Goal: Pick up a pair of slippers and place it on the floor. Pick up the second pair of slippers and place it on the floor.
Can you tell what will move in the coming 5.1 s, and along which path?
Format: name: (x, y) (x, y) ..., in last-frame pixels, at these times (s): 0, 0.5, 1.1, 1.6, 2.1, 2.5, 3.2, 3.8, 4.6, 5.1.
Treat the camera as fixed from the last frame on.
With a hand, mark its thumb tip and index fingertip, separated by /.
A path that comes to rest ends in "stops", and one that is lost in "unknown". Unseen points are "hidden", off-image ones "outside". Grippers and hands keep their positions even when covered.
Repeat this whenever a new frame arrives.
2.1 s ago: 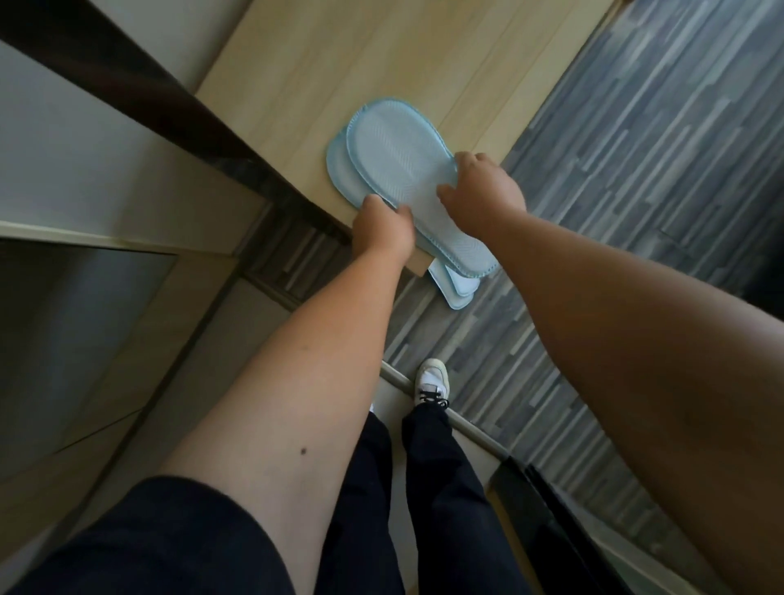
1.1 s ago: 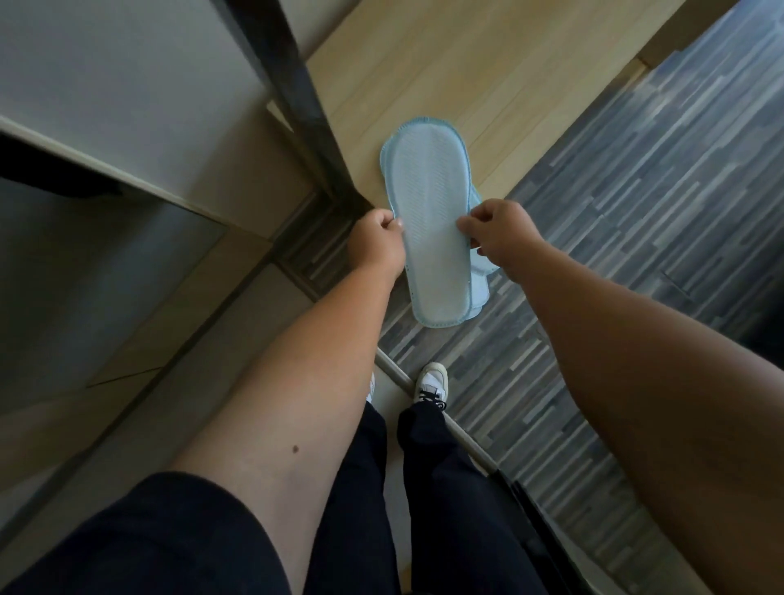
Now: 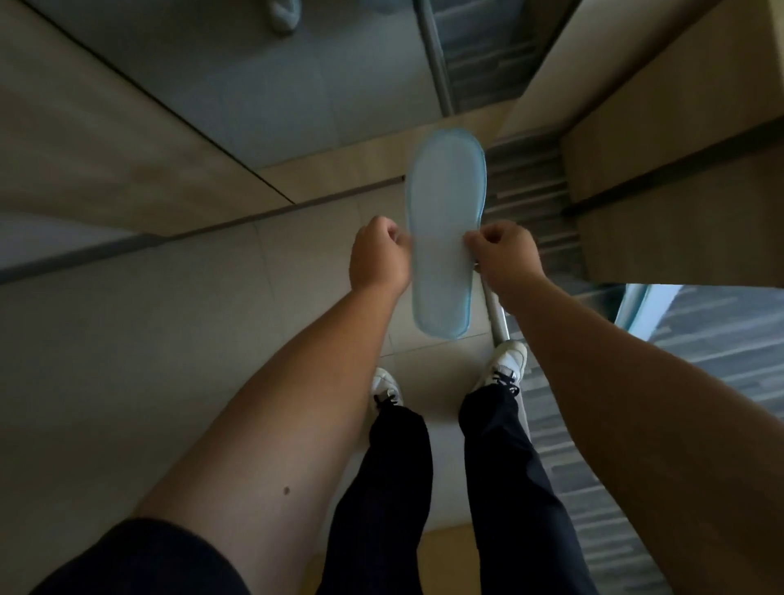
blue slippers with white sole: (442, 233) (452, 257) (452, 230) (451, 224) (449, 224) (449, 223) (448, 211) stops
left hand: (401, 230)/(400, 234) (439, 245)/(448, 253) (430, 221)/(432, 228) (429, 214)/(428, 221) (427, 212)/(426, 221) (427, 212)/(422, 222) (464, 240)/(452, 191) (655, 275)/(666, 205) outside outside
right hand: (469, 234)/(470, 244) (453, 266)/(451, 264) (467, 222)/(467, 228) (466, 212)/(468, 217) (464, 210)/(467, 215) (467, 207)/(472, 213) (491, 239)/(512, 196) (704, 284)/(765, 243) outside outside

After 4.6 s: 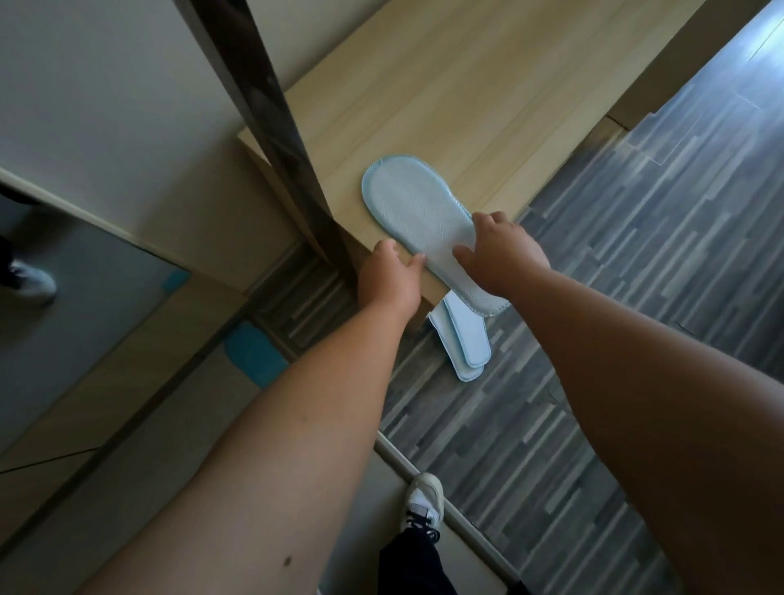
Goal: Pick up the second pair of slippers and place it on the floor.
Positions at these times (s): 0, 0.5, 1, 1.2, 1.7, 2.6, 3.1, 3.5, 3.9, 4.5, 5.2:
blue slippers with white sole: (432, 233) (422, 280) (303, 395) (223, 431) (112, 477) (190, 443) (217, 417) stops
left hand: (420, 250)/(393, 239) (393, 275)/(394, 286) (281, 391)/(279, 404) (205, 429)/(200, 446) (93, 489)/(98, 499) (169, 444)/(178, 445) (192, 424)/(199, 425) (191, 422)/(197, 426) (190, 422)/(196, 424) (177, 428)/(179, 432) (115, 486)/(94, 452)
right hand: (458, 244)/(475, 220) (444, 259)/(450, 272) (329, 376)/(337, 387) (252, 409)/(262, 418) (143, 463)/(148, 467) (184, 423)/(201, 419) (215, 397)/(221, 399) (217, 393)/(227, 391) (217, 393)/(227, 392) (207, 398)/(222, 389) (150, 463)/(156, 415)

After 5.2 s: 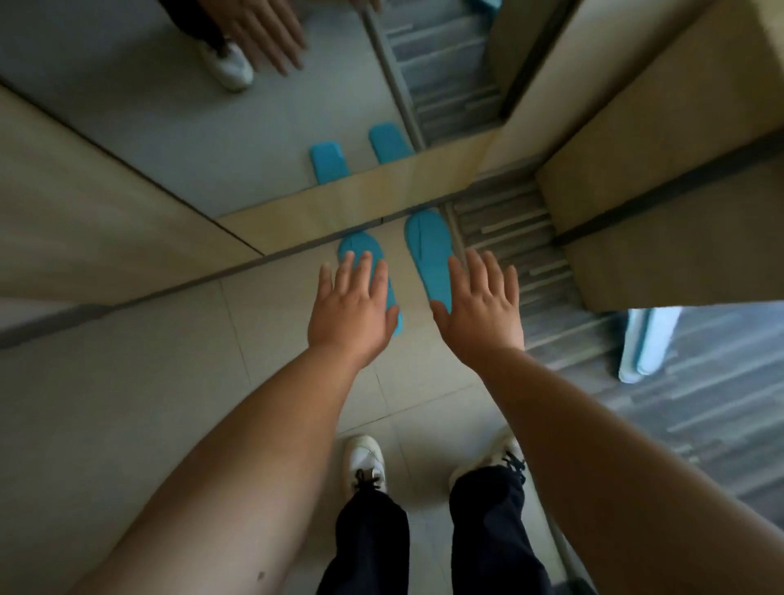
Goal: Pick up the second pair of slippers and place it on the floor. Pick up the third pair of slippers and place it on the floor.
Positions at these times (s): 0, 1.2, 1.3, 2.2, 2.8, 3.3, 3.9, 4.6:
blue slippers with white sole: (658, 339) (658, 339) (658, 339) (668, 318) (698, 339) (752, 394) (658, 402) (389, 363)
left hand: (397, 301)/(380, 255) (770, 418)/(755, 372) (768, 413)/(752, 369) (674, 327)/(655, 320) (697, 328)/(687, 331) (754, 372)/(748, 376) (650, 388)/(643, 392) (354, 370)/(358, 376)
right hand: (433, 297)/(454, 252) (769, 445)/outside (775, 438)/outside (690, 338)/(690, 341) (723, 350)/(717, 357) (776, 411)/(775, 419) (692, 412)/(695, 425) (413, 360)/(421, 370)

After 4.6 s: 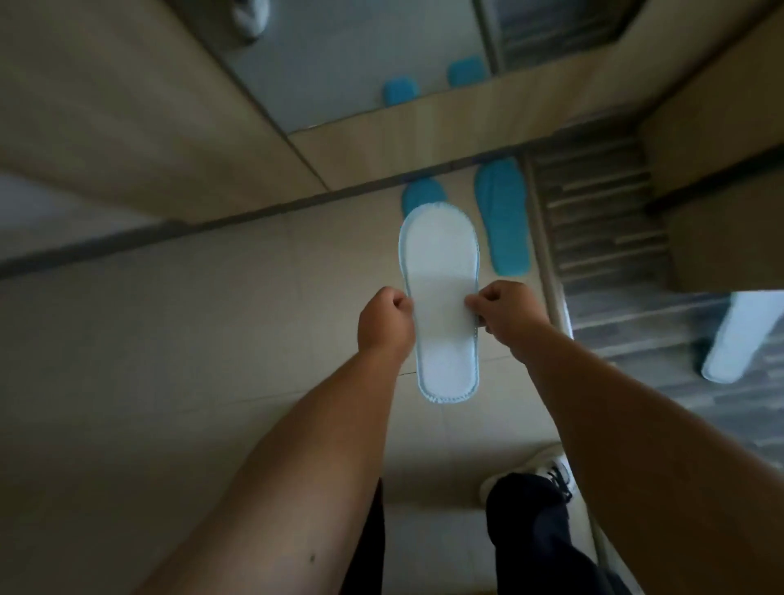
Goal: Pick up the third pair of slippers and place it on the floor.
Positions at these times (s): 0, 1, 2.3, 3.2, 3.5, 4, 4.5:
blue slippers with white sole: (442, 302) (255, 271) (245, 275) (269, 271) (270, 271) (272, 272) (272, 264)
left hand: (405, 301)/(408, 309) (236, 281)/(236, 280) (225, 269)/(228, 274) (247, 267)/(250, 268) (248, 266)/(250, 268) (249, 264)/(249, 267) (220, 268)/(212, 261)
right hand: (468, 300)/(475, 312) (272, 270)/(275, 278) (264, 269)/(264, 275) (285, 262)/(285, 269) (286, 263)/(287, 270) (286, 263)/(291, 268) (252, 258)/(267, 253)

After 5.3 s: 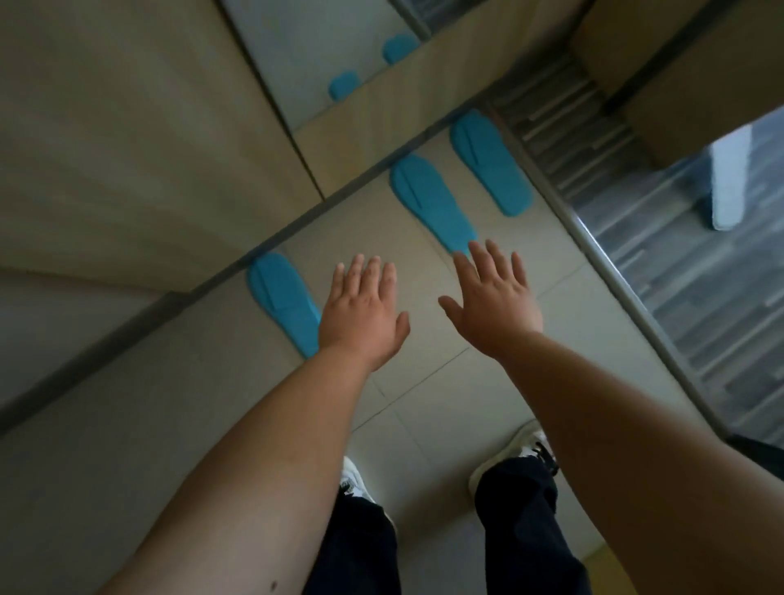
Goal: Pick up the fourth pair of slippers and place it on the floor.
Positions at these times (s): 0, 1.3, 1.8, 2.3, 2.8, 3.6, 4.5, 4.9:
blue slippers with white sole: (730, 178) (730, 178) (730, 178) (726, 163) (766, 174) outside (489, 240) (255, 343)
left hand: (407, 304)/(388, 254) outside outside/(781, 162) (715, 165)/(699, 171) (747, 172)/(750, 179) outside (457, 253)/(462, 272) (211, 366)/(222, 379)
right hand: (441, 293)/(460, 245) outside outside (752, 172)/(753, 170) outside outside (522, 231)/(527, 243) (285, 332)/(292, 341)

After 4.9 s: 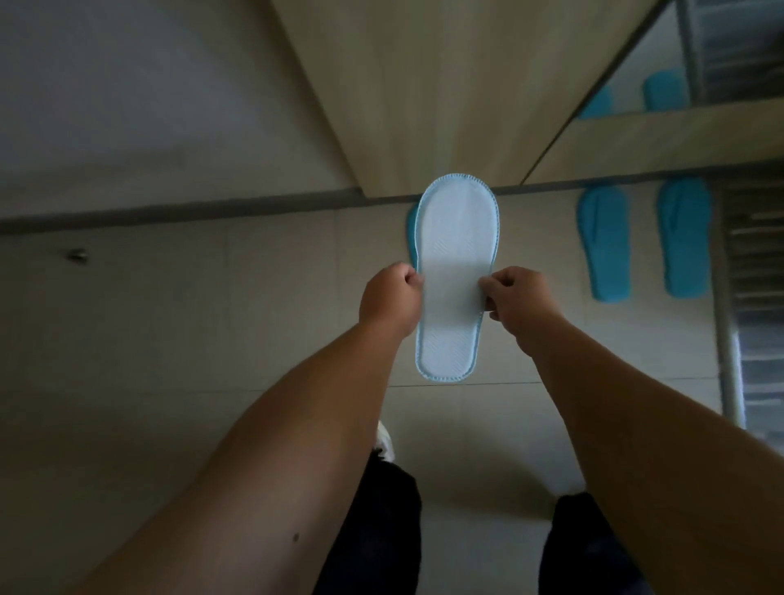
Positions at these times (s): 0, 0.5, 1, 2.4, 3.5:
blue slippers with white sole: (453, 277) (360, 284) (346, 280) (354, 266) (357, 263)
left hand: (416, 275)/(418, 290) (330, 292)/(337, 302) (325, 277)/(328, 280) (332, 254)/(335, 257) (333, 249)/(335, 251)
right hand: (483, 283)/(483, 292) (390, 282)/(392, 290) (369, 277)/(371, 285) (366, 254)/(371, 258) (375, 251)/(377, 254)

